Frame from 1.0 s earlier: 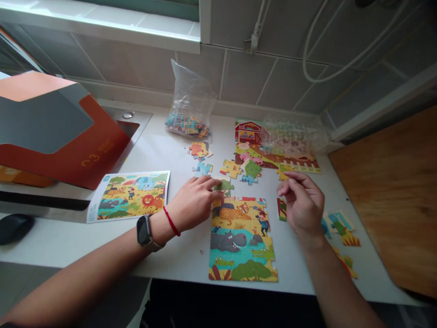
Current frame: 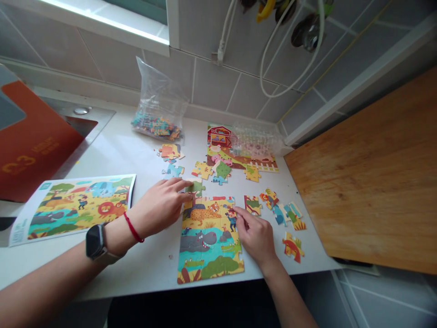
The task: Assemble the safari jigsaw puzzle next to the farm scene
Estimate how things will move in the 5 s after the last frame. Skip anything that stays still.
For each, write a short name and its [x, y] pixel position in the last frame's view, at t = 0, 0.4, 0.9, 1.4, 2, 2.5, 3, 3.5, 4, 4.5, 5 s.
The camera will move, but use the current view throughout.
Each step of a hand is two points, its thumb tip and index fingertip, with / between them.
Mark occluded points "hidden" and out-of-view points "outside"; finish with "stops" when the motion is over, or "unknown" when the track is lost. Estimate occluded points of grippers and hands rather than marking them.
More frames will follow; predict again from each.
cream and blue elephant-back puzzle piece: [279, 214] [279, 214] [279, 214] [283, 210] [288, 200] [244, 193] [238, 187] [234, 187] [232, 188] [234, 188] [240, 187]
left hand: [177, 198]/[194, 199] [204, 235]/[223, 222] [208, 254]/[230, 230] [207, 254]/[229, 229] stops
right hand: [241, 217]/[232, 208] [240, 217]/[230, 207] [276, 216]/[274, 205] [280, 219]/[286, 208] [291, 196]/[293, 197] [245, 184]/[240, 186] [237, 177]/[233, 179] [233, 178]/[230, 179] [231, 178]/[228, 178] [233, 178]/[230, 180] [239, 179]/[235, 181]

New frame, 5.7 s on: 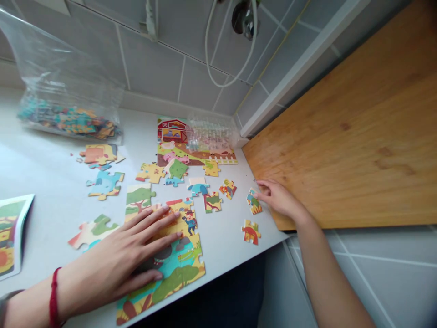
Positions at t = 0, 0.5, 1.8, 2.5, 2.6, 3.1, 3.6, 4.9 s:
cream and blue elephant-back puzzle piece: [198, 187] [198, 187] [169, 184] [196, 188] [197, 188] [197, 190] [202, 188] [203, 192]
blue elephant-head puzzle piece: [105, 184] [105, 184] [105, 184] [103, 185] [105, 184] [98, 188] [145, 205] [189, 202]
teal and green puzzle piece: [253, 198] [253, 192] [241, 181] stops
left hand: [160, 270]/[185, 237] [161, 272]/[184, 236] [118, 196]/[123, 172] [102, 194]/[111, 170] [101, 195]/[110, 169] [105, 201]/[109, 169] [153, 207]/[153, 185] [187, 197]/[191, 184]
right hand: [255, 193]/[253, 184] [254, 201]/[249, 182] [171, 184]/[163, 183] [206, 180]/[202, 178] [205, 180]/[201, 178] [200, 183]/[196, 182] [202, 194]/[197, 187] [201, 182]/[202, 184]

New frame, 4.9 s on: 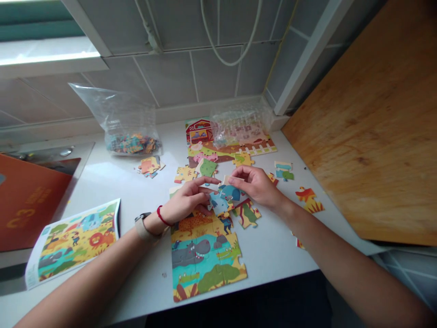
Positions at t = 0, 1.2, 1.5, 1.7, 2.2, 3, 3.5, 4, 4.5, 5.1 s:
cream and blue elephant-back puzzle piece: [231, 190] [229, 189] [231, 187] [231, 187] [234, 185] [222, 184] [216, 182] [218, 182] [218, 182] [229, 199]
blue elephant-head puzzle piece: [218, 201] [219, 196] [220, 196] [220, 196] [229, 196] [223, 200] [241, 193] [239, 192] [242, 190] [249, 195]
left hand: [215, 196]/[220, 182] [220, 204]/[223, 189] [220, 212]/[225, 187] [219, 212]/[224, 183] [221, 194]/[222, 186] [219, 187]/[211, 191] [214, 182]/[206, 184] [215, 184]/[206, 185] [214, 184]/[206, 185] [222, 199]/[215, 206]
right hand: [227, 179]/[231, 181] [225, 179]/[233, 179] [227, 176]/[234, 175] [228, 175]/[235, 175] [231, 174]/[237, 176] [228, 203]/[222, 185] [241, 187]/[236, 183] [239, 186]/[238, 182] [242, 184]/[241, 180] [247, 185]/[248, 184]

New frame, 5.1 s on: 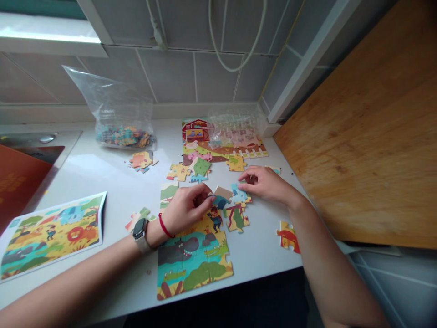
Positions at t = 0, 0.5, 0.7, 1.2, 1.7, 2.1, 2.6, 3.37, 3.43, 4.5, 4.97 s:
cream and blue elephant-back puzzle piece: [221, 198] [214, 201] [214, 203] [226, 193] [227, 194] [236, 188] [236, 182] [236, 187] stops
blue elephant-head puzzle piece: [240, 195] [252, 190] stops
blue and yellow elephant-legs puzzle piece: [198, 179] [198, 179] [198, 179] [198, 175] [197, 175] [201, 179] [197, 178] [199, 185] [199, 185] [201, 191] [200, 191]
left hand: [214, 197]/[206, 204] [206, 193]/[194, 203] [197, 182]/[196, 177] [194, 180]/[188, 160] [196, 182]/[191, 175] [193, 181]/[196, 181] [201, 188]/[192, 173] [193, 194]/[203, 179] [191, 193]/[203, 179] [196, 180]/[195, 180] [203, 194]/[198, 180]
right hand: [239, 186]/[240, 185] [221, 208]/[216, 187] [215, 216]/[205, 194] [230, 193]/[231, 194] [221, 200]/[216, 191] [231, 191]/[221, 184] [247, 209]/[234, 199] [219, 195]/[215, 189] [218, 195]/[214, 188] [211, 188]/[212, 179] [216, 183]/[215, 179]

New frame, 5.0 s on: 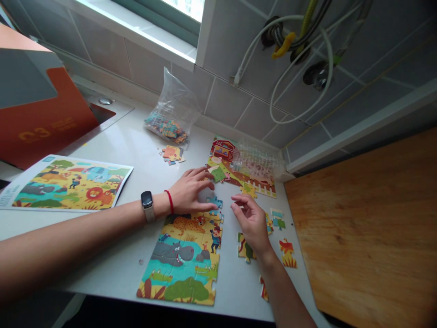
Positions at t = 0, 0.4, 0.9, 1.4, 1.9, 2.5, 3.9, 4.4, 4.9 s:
cream and blue elephant-back puzzle piece: [243, 214] [243, 214] [243, 214] [243, 214] [243, 214] [245, 212] [230, 187] stops
left hand: [214, 207]/[213, 192] [212, 219]/[211, 196] [215, 219]/[214, 198] [215, 222]/[213, 197] [215, 220]/[214, 197] [218, 220]/[215, 197] [213, 211]/[220, 185] [216, 202]/[217, 191] [224, 197]/[216, 188]
right hand: [233, 203]/[231, 199] [238, 203]/[235, 200] [225, 209]/[223, 200] [278, 197]/[274, 190] [260, 234]/[257, 212] [244, 222]/[239, 203] [230, 182]/[231, 183] stops

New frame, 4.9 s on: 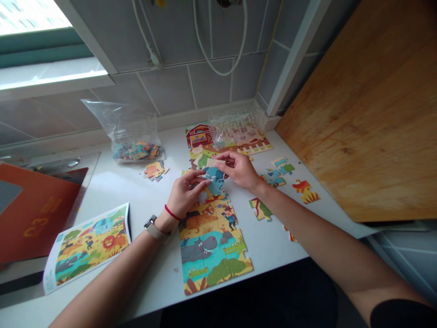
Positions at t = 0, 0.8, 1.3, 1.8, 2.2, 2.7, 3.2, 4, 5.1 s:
cream and blue elephant-back puzzle piece: [215, 169] [216, 170] [234, 186] [238, 187] [240, 192] [237, 200] [237, 196] [235, 195] [240, 196]
blue and yellow elephant-legs puzzle piece: [216, 187] [215, 187] [243, 205] [247, 207] [250, 215] [251, 218] [248, 212] stops
left hand: [213, 181]/[206, 176] [210, 181]/[203, 181] [215, 189]/[215, 186] [236, 232]/[239, 217] [241, 240]/[243, 228] [250, 276]/[256, 240] [248, 262]/[253, 234] [247, 256]/[252, 234] [245, 262]/[253, 235]
right hand: [213, 165]/[215, 161] [213, 180]/[209, 157] [238, 195]/[225, 175] [242, 197]/[230, 181] [243, 203]/[230, 184] [238, 203]/[228, 193] [243, 191]/[239, 181] [257, 205]/[236, 201] [252, 211]/[237, 202]

